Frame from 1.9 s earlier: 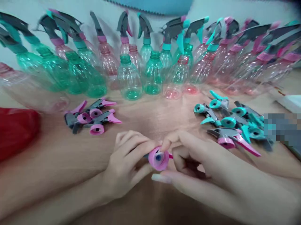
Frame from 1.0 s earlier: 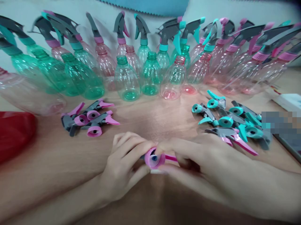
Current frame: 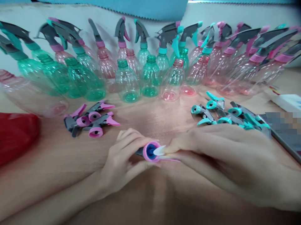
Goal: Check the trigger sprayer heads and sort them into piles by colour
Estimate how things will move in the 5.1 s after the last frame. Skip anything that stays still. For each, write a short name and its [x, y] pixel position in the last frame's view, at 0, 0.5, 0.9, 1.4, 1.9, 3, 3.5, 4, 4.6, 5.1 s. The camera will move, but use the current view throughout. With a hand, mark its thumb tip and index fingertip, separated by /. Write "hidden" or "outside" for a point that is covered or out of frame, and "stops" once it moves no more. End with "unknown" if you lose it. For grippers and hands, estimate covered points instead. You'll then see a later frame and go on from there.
pink and grey trigger sprayer head: [151, 152] [151, 154] [152, 154] [153, 157] [152, 158] [153, 172] [154, 171] [152, 170] [126, 186] [84, 123]
left hand: [159, 162]/[155, 148] [162, 166]/[156, 150] [162, 166]/[156, 150] [159, 166]/[157, 150] [160, 169]/[158, 152] [163, 179]/[163, 159] [165, 180]/[164, 158] [164, 176]/[165, 148] [134, 180]/[136, 155] [95, 124]/[89, 115]
right hand: [177, 156]/[165, 156] [162, 165]/[160, 169] [169, 155]/[164, 161] [170, 160]/[165, 169] [167, 164]/[166, 171] [172, 172]/[164, 190] unknown

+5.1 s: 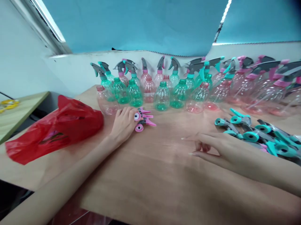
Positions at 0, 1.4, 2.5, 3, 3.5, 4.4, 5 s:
teal and grey trigger sprayer head: [224, 124] [213, 139] [197, 145] [200, 147] [200, 149] [198, 145] [199, 146]
left hand: [142, 118]/[138, 112] [217, 150]/[211, 120] [206, 154]/[203, 144] [209, 155]/[207, 151] [205, 154]/[206, 143] [205, 152]/[202, 143] [208, 157]/[205, 143]
right hand: [195, 153]/[189, 145] [222, 142]/[214, 132] [205, 142]/[188, 125] [206, 146]/[191, 126] [207, 152]/[194, 129] [210, 148]/[195, 129] [208, 144]/[194, 128]

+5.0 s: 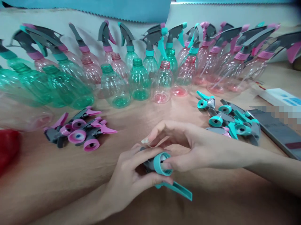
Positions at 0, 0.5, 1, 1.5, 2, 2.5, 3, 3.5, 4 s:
teal and grey trigger sprayer head: [161, 165] [161, 167] [162, 167] [162, 165] [158, 164] [159, 163] [157, 162] [157, 160] [156, 157]
left hand: [172, 182]/[169, 158] [170, 180]/[165, 157] [168, 175]/[166, 158] [170, 176]/[165, 157] [166, 171]/[161, 161] [168, 172]/[164, 155] [166, 169]/[162, 152] [166, 171]/[162, 152] [163, 168]/[160, 147]
right hand: [167, 173]/[148, 147] [167, 187]/[150, 152] [174, 181]/[151, 159] [176, 179]/[153, 156] [173, 169]/[161, 170] [173, 158]/[175, 166] [170, 161]/[169, 171] [174, 146]/[176, 157] [168, 151]/[162, 158]

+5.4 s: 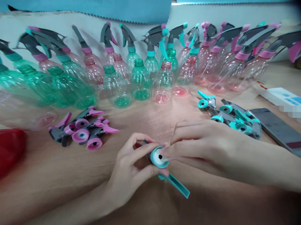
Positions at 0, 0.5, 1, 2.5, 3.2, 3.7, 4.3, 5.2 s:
teal and grey trigger sprayer head: [159, 159] [161, 161] [160, 158] [163, 172] [66, 129] [98, 133] stops
pink and grey trigger sprayer head: hidden hidden hidden hidden [216, 136] [198, 143] [163, 170] [157, 181]
left hand: [167, 166]/[165, 149] [167, 166]/[166, 153] [167, 164]/[164, 155] [170, 176]/[164, 161] [86, 127]/[60, 117] [118, 149]/[114, 136] [168, 170]/[168, 159] [164, 188]/[156, 178]
right hand: [177, 158]/[170, 164] [175, 160]/[173, 166] [169, 157]/[170, 164] [177, 178]/[188, 185] [215, 151]/[204, 128] [198, 160]/[189, 142] [172, 180]/[168, 166] [175, 183]/[177, 189]

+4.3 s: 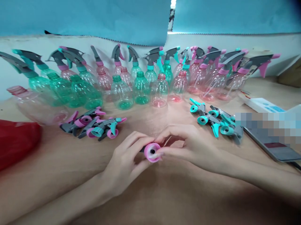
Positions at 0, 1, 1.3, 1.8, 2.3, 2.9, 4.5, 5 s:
pink and grey trigger sprayer head: [152, 152] [148, 159] [146, 154] [143, 149] [146, 149] [147, 147] [146, 149] [146, 150]
left hand: [157, 155]/[158, 146] [152, 164]/[148, 161] [151, 161]/[147, 157] [149, 153]/[148, 150] [151, 153]/[153, 135] [154, 154]/[151, 138] [154, 159]/[152, 144] [155, 160]/[151, 145]
right hand: [158, 158]/[156, 150] [160, 161]/[160, 161] [158, 157]/[158, 157] [158, 155]/[154, 158] [155, 152]/[154, 158] [154, 140]/[151, 146] [157, 146]/[149, 153] [158, 147]/[154, 156]

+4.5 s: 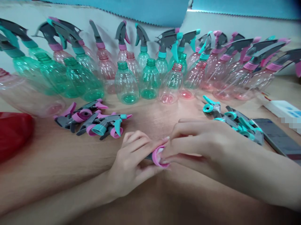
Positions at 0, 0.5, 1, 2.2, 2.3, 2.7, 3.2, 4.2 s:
pink and grey trigger sprayer head: [159, 156] [160, 158] [160, 160] [159, 155] [161, 160] [159, 170] [160, 176] [80, 124]
left hand: [168, 168]/[166, 151] [168, 169]/[165, 152] [169, 167]/[165, 155] [168, 163]/[163, 149] [169, 166]/[163, 151] [171, 171]/[159, 165] [170, 173]/[161, 167] [96, 126]/[88, 116]
right hand: [176, 156]/[166, 165] [177, 157]/[173, 170] [178, 167]/[165, 171] [169, 157]/[182, 169] unknown

